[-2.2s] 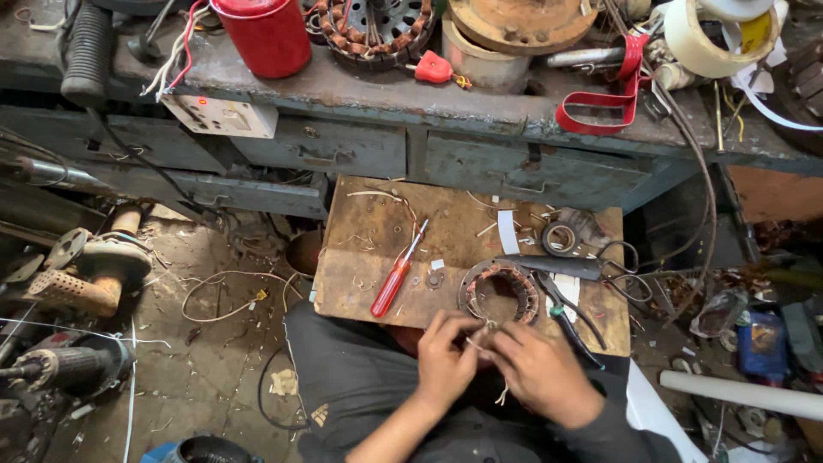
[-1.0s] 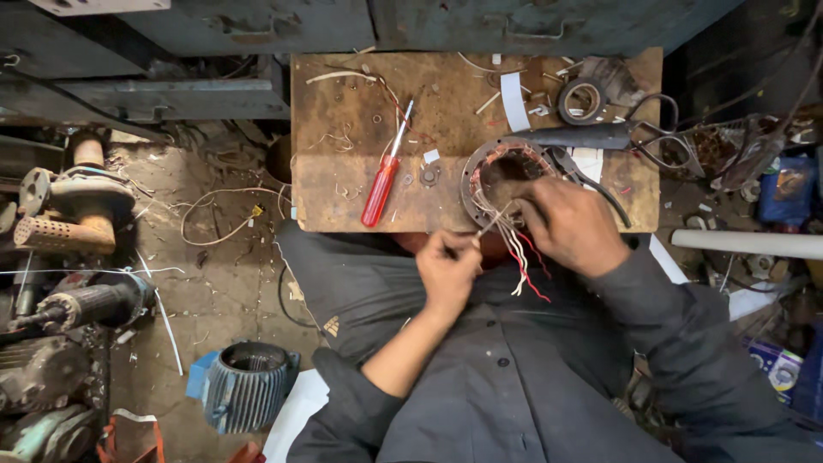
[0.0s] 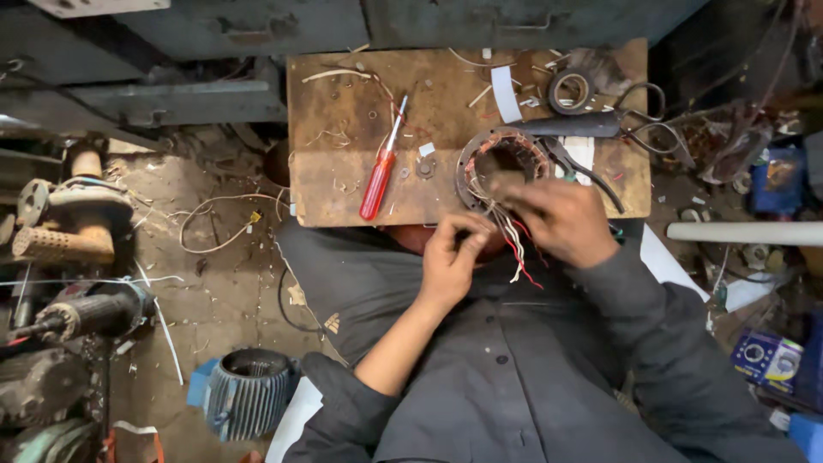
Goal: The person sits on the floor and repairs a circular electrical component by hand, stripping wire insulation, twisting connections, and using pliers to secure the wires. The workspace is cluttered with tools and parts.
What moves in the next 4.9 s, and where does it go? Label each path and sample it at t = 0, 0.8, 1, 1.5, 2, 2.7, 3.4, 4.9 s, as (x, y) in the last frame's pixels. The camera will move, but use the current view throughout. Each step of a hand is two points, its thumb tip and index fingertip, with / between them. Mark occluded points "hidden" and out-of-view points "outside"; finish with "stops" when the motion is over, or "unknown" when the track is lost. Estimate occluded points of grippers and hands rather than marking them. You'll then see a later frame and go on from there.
pliers with black and green handles: (579, 174) (579, 174) (579, 174) (579, 174) (579, 174) (579, 174) (590, 188) (499, 246)
short piece of white binding string: (489, 210) (487, 217) (489, 214) (486, 209) (490, 206) (495, 218) (479, 210) (471, 231)
left hand: (482, 237)/(475, 233) (491, 225)/(482, 221) (488, 229)/(480, 226) (465, 214)/(456, 212) (484, 201)/(482, 203) (480, 217)/(479, 217) (472, 223)/(471, 205) (463, 215)/(468, 216)
right hand: (512, 203)/(507, 188) (501, 220)/(510, 210) (499, 225)/(496, 224) (521, 212)/(528, 206) (493, 236)/(507, 234) (492, 274)/(502, 250) (588, 212)/(610, 208) (481, 262)/(470, 266)

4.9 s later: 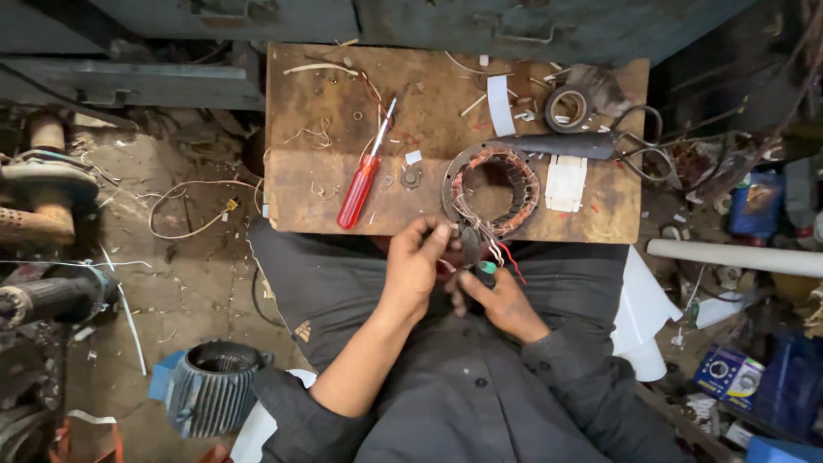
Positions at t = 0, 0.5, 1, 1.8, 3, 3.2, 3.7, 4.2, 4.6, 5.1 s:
pliers with black and green handles: (480, 261) (534, 317) (600, 325) (608, 281) (602, 279) (592, 284) (588, 289) (586, 285) (573, 293) (579, 289)
short piece of white binding string: (451, 247) (425, 198) stops
left hand: (444, 228)/(450, 229) (457, 245)/(470, 231) (515, 287)/(539, 269) (547, 259)/(558, 252) (549, 265)/(559, 256) (545, 264)/(553, 256) (545, 267)/(554, 259) (544, 268)/(548, 261) (536, 269)/(543, 264) (532, 268)/(539, 261)
right hand: (461, 276)/(450, 278) (526, 329)/(533, 319) (572, 346)/(567, 326) (616, 304)/(621, 262) (601, 287)/(603, 258) (606, 303)/(599, 254) (595, 304)/(608, 287) (594, 291)/(604, 279) (564, 313)/(551, 279) (595, 312)/(594, 277)

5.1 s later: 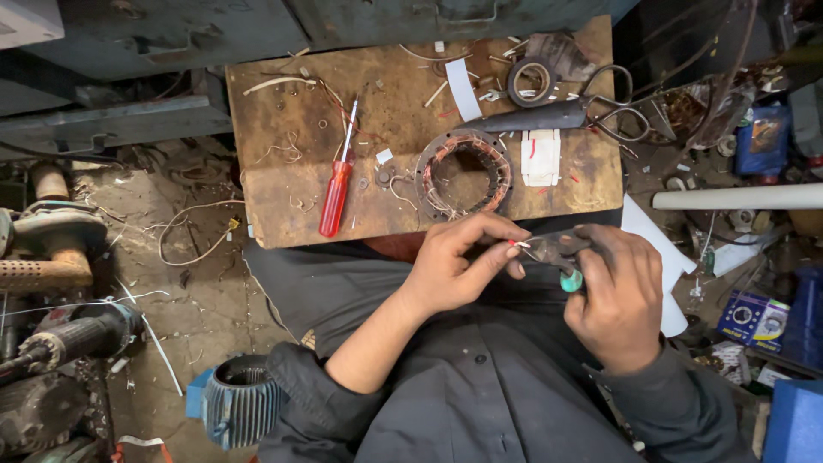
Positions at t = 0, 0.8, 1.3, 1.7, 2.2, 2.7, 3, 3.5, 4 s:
left hand: (513, 247)/(520, 238) (509, 247)/(511, 232) (513, 246)/(517, 236) (515, 255)/(512, 237) (515, 251)/(507, 231) (511, 248)/(515, 236) (511, 246)/(515, 239) (511, 247)/(513, 239) (510, 249)/(497, 242)

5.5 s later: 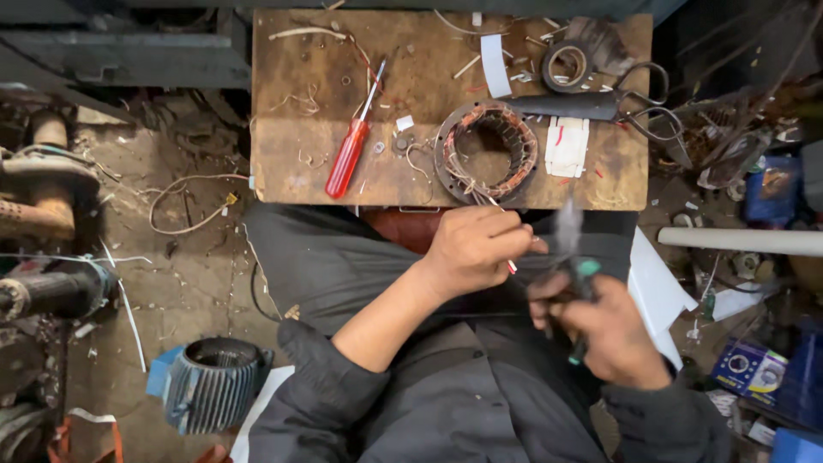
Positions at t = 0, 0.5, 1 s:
pliers with black and green handles: (575, 264) (573, 264) (561, 160)
left hand: (526, 248)/(517, 248) (539, 271)/(540, 258) (418, 285)/(421, 283)
right hand: (557, 311)/(546, 286) (570, 279)/(583, 262) (554, 187)/(582, 157)

